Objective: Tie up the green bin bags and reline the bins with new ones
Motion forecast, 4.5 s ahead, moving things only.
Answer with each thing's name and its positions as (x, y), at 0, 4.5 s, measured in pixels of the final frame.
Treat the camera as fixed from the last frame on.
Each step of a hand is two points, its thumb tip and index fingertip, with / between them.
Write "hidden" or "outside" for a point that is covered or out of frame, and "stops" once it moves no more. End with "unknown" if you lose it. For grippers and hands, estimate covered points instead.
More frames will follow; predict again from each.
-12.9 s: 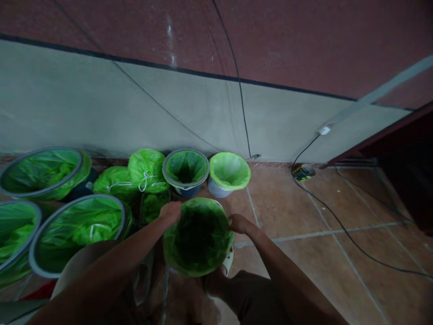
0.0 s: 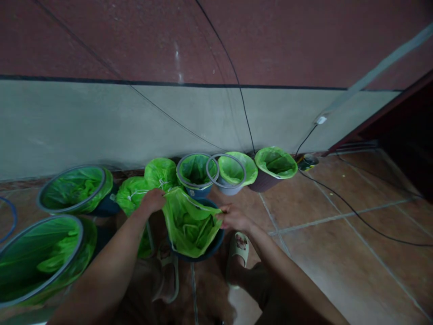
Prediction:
green drawstring bin bag: (191, 223) (200, 228)
left hand: (162, 200)/(165, 202) (206, 222)/(205, 226)

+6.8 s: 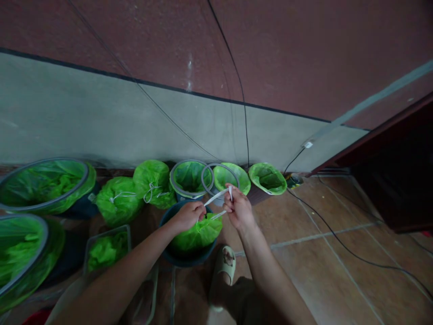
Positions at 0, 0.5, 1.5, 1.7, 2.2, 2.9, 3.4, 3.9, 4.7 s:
left hand: (204, 209)/(205, 217) (216, 228)/(214, 236) (204, 203)/(208, 205) (204, 203)/(208, 203) (196, 199)/(196, 203) (213, 214)/(212, 215) (210, 206)/(207, 207) stops
right hand: (229, 188)/(226, 188) (221, 187)/(219, 187) (202, 209)/(201, 210) (206, 207)/(202, 207) (218, 206)/(219, 212) (215, 203)/(211, 211) (209, 208)/(209, 213) (208, 213)/(208, 219) (206, 208)/(207, 214)

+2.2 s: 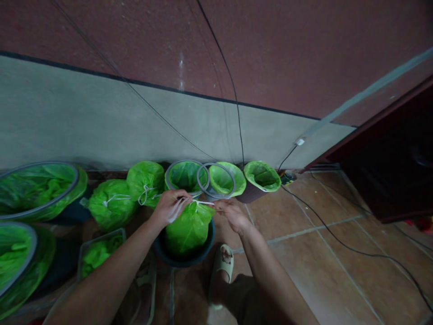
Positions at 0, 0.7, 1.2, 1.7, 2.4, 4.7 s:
green drawstring bin bag: (187, 227) (190, 232) (190, 232) (190, 233) (192, 232) (149, 211)
left hand: (192, 199)/(192, 203) (208, 213)/(207, 214) (205, 205)/(203, 206) stops
right hand: (213, 205)/(215, 210) (209, 202)/(206, 210) (205, 207)/(205, 212) (203, 212)/(204, 218) (202, 207)/(202, 213) (163, 161)/(149, 179)

